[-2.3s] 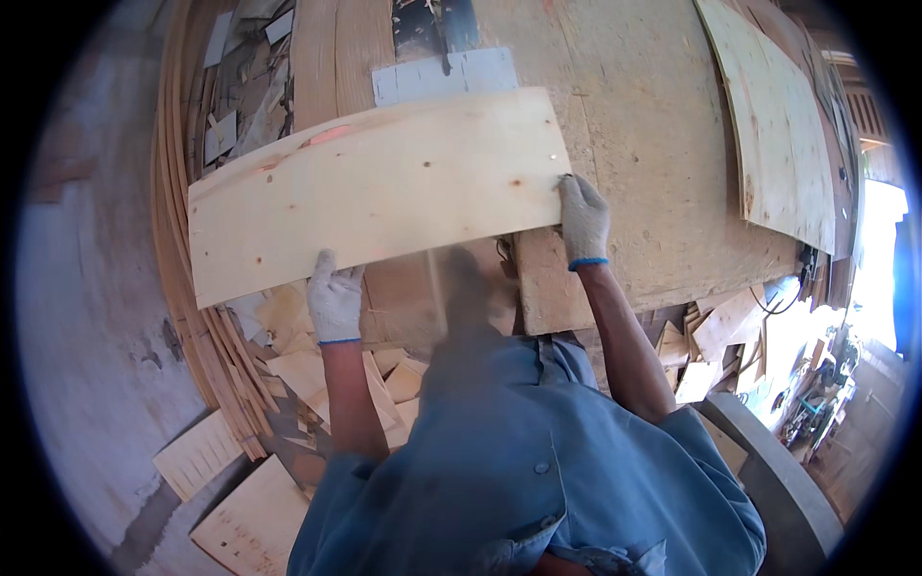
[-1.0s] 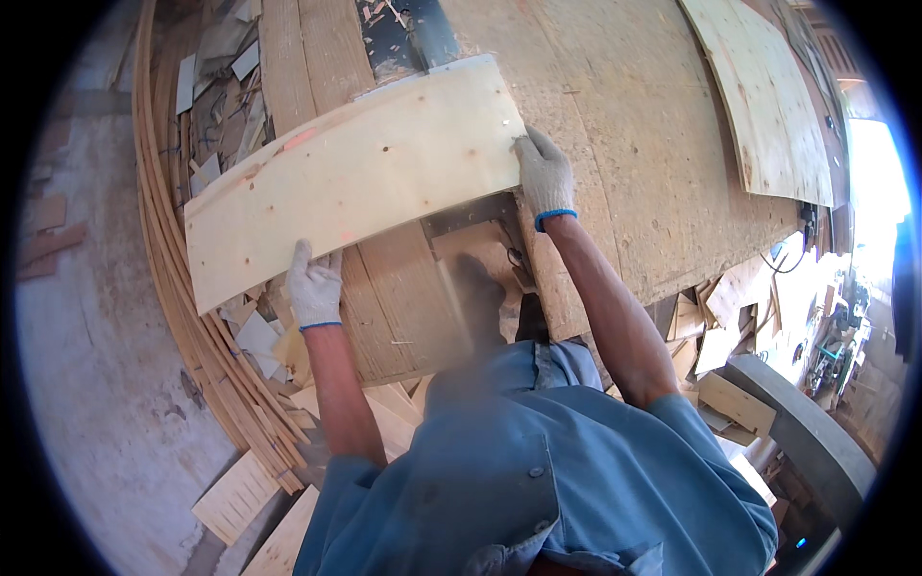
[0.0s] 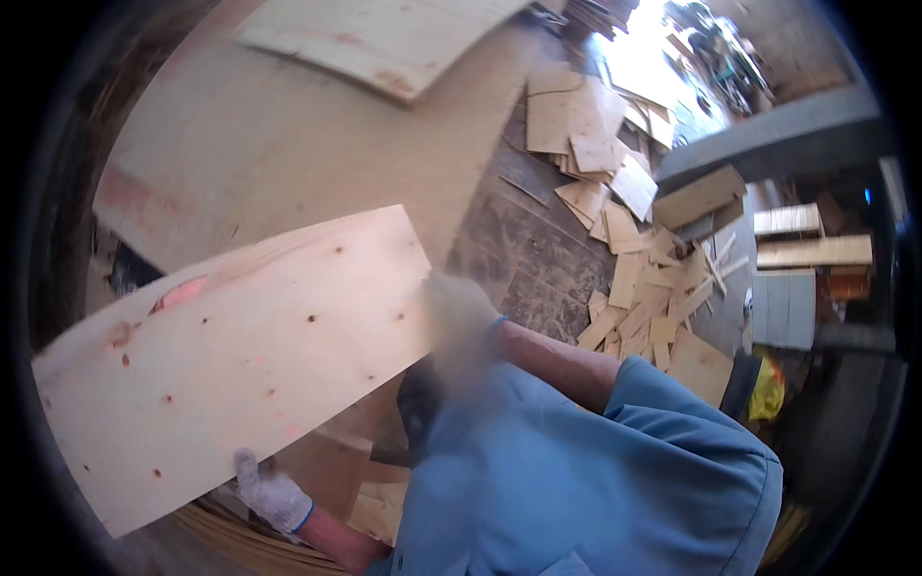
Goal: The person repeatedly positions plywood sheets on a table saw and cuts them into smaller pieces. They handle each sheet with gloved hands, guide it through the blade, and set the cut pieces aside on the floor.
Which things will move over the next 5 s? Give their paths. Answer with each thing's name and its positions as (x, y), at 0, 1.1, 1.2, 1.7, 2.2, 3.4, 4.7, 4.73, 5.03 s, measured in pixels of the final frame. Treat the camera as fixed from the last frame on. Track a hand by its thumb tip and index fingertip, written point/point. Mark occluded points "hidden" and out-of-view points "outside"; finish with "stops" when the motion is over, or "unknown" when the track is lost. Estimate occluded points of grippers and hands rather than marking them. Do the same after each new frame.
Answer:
narrow plywood strip: (238, 353) (523, 107) stops
large square plywood sheet: (377, 26) (377, 26) (377, 26) (377, 26) (399, 26) (385, 71) (390, 368) (391, 373) (383, 370)
left hand: (242, 446)/(227, 428) (414, 192)/(414, 197) (402, 170)/(403, 175) (386, 131)/(386, 142) (368, 100)/(365, 101) (318, 225)/(314, 215) (473, 553)/(465, 545) (471, 551)/(463, 543) (462, 531)/(454, 519)
right hand: (427, 285)/(425, 289) (567, 234)/(555, 236) (558, 211)/(550, 216) (520, 129)/(518, 140) (512, 48)/(501, 59) (547, 62)/(541, 65) (576, 331)/(561, 342) (573, 337)/(559, 349) (596, 297)/(596, 302)

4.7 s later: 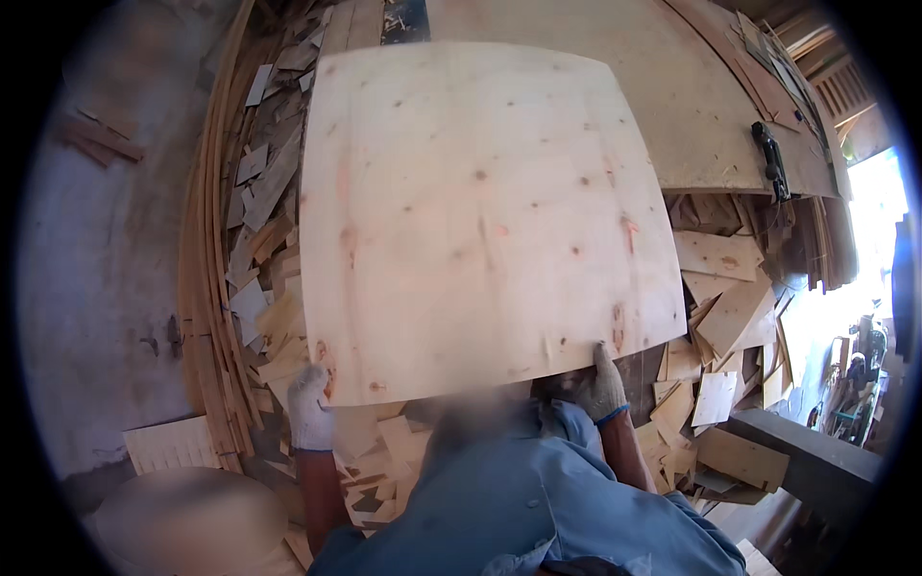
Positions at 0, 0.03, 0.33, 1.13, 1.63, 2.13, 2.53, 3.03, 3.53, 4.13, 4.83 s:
large square plywood sheet: (475, 209) (471, 214) (461, 223) (467, 233) (462, 246) (456, 234) (460, 223) (464, 218) (465, 217) (454, 226) (466, 225)
left hand: (319, 370)/(326, 361) (318, 373)/(325, 364) (327, 383)/(338, 371) (317, 391)/(326, 380) (327, 390)/(329, 376) (319, 392)/(330, 376) (325, 385)/(336, 371) (321, 376)/(333, 365) (325, 376)/(336, 365) (332, 381)/(341, 371) (331, 380)/(343, 371)
right hand: (601, 344)/(581, 345) (594, 347)/(573, 349) (633, 359)/(627, 368) (654, 313)/(637, 326) (662, 321)/(640, 324) (658, 317)/(641, 309) (656, 341)/(632, 337) (640, 347)/(611, 345) (626, 358)/(598, 354) (645, 340)/(626, 339) (600, 340)/(586, 335)

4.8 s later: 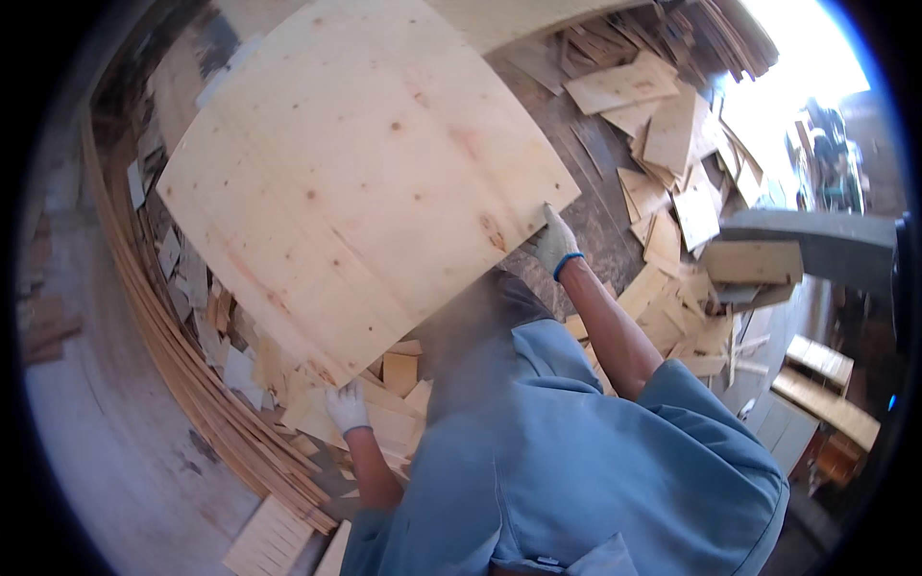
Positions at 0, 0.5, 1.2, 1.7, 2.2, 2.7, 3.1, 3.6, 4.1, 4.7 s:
large square plywood sheet: (360, 173) (369, 167) (371, 197) (368, 199) (359, 177) (365, 170) (361, 175) (375, 190) (362, 169) (384, 173)
left hand: (326, 386)/(333, 371) (337, 381)/(319, 370) (332, 384)/(324, 370) (328, 390)/(327, 377) (316, 391)/(318, 374) (325, 395)/(317, 381) (316, 409)/(321, 396) (317, 413)/(317, 393) (340, 388)/(348, 370) (341, 379)/(353, 367)
right hand: (547, 207)/(531, 210) (535, 225)/(529, 227) (550, 227)/(537, 235) (555, 238)/(544, 248) (551, 233)/(542, 236) (590, 199)/(557, 208) (592, 185)/(560, 189) (601, 178)/(565, 188) (593, 176)/(564, 183) (601, 182)/(567, 184)

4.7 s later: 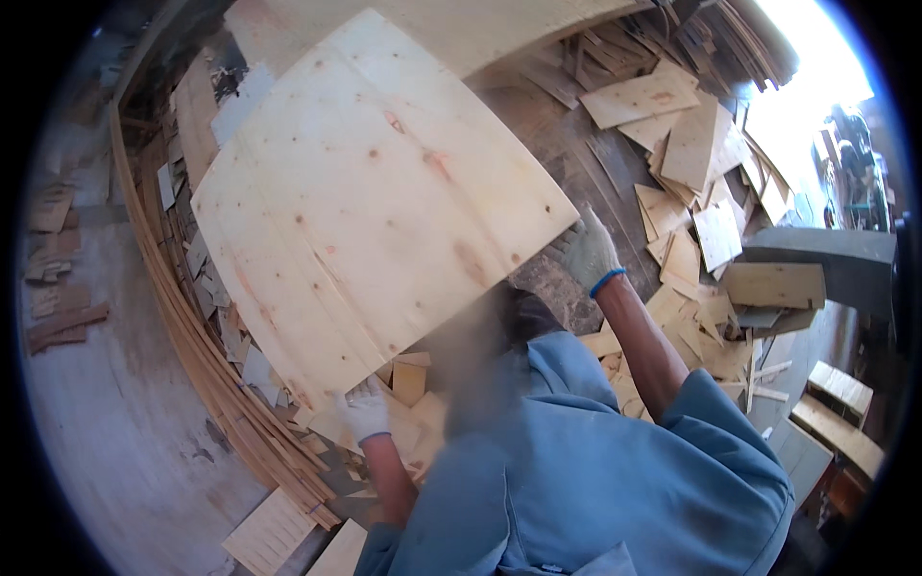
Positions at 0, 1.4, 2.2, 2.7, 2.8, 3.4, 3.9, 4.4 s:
large square plywood sheet: (367, 202) (355, 213) (362, 211) (343, 207) (340, 209) (333, 203) (337, 197) (323, 185)
left hand: (331, 388)/(344, 377) (258, 427)/(264, 411) (311, 397)/(318, 380) (341, 382)/(347, 369) (347, 382)/(353, 369) (386, 364)/(395, 347) (361, 363)/(372, 350) (321, 361)/(330, 349)
right hand: (587, 206)/(555, 208) (583, 278)/(556, 254) (565, 254)/(541, 249) (567, 224)/(546, 233) (566, 218)/(547, 227) (562, 142)/(545, 154) (563, 171)/(548, 180) (549, 205)/(530, 209)

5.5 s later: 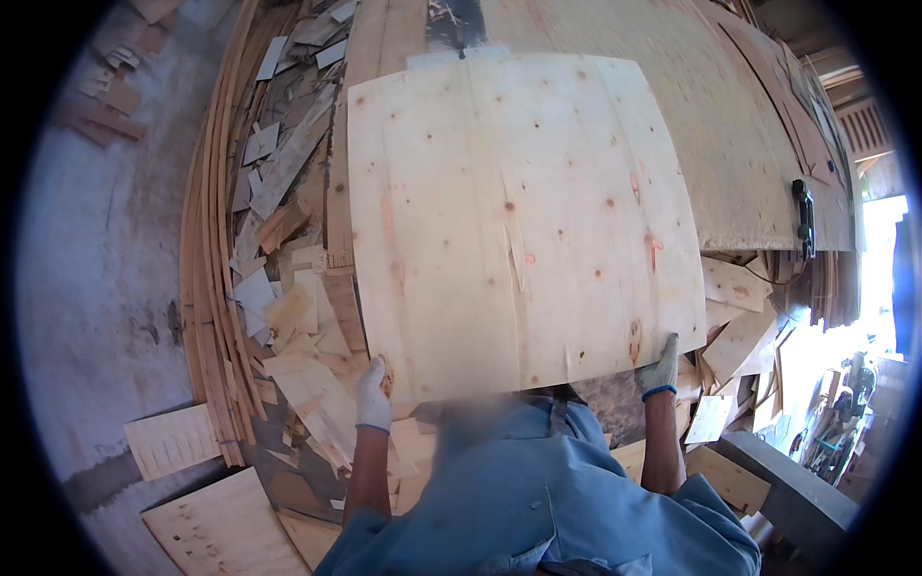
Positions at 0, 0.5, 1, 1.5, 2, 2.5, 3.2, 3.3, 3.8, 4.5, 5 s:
large square plywood sheet: (516, 217) (512, 216) (510, 227) (518, 217) (517, 207) (512, 205) (513, 202) (515, 200) (512, 190) (516, 176) (514, 171)
left hand: (376, 360)/(388, 353) (353, 360)/(364, 359) (352, 376)/(367, 378) (367, 359)/(376, 355) (370, 352)/(379, 346) (364, 347)/(374, 342) (375, 349)/(384, 349) (373, 348)/(383, 349) (369, 333)/(380, 328) (371, 319)/(379, 317) (371, 325)/(380, 320)
right hand: (673, 332)/(657, 321) (675, 350)/(663, 337) (669, 355)/(655, 342) (671, 339)/(654, 330) (675, 330)/(661, 320) (669, 329)/(652, 319) (676, 320)/(658, 311) (676, 320)/(658, 311) (674, 311)/(655, 303) (677, 288)/(659, 281) (658, 301)/(634, 294)

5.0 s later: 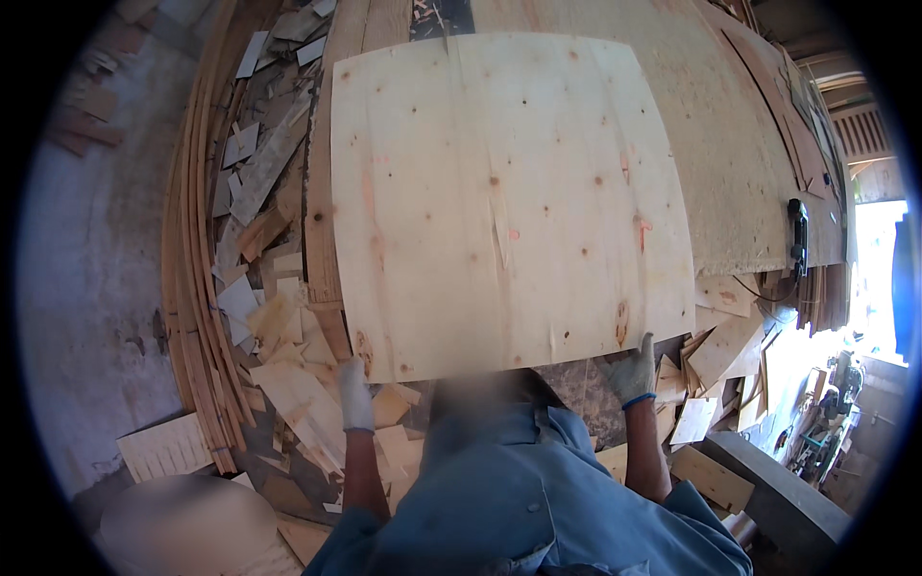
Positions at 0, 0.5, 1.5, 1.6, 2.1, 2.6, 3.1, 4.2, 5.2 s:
large square plywood sheet: (503, 194) (502, 189) (496, 160) (496, 158) (493, 140) (491, 114) (489, 103) (483, 72) (475, 45)
left hand: (356, 355)/(365, 348) (357, 352)/(363, 335) (348, 312)/(355, 297) (347, 310)/(354, 295) (344, 289)/(354, 277) (340, 258)/(350, 249) (342, 241)/(354, 233) (341, 185)/(351, 181) (342, 134)/(350, 136)
right hand: (648, 331)/(623, 321) (631, 321)/(611, 315) (610, 301)/(612, 285) (607, 303)/(612, 284) (627, 266)/(611, 262) (595, 259)/(613, 238) (596, 242)/(609, 228) (593, 193)/(603, 183) (581, 135)/(594, 122)

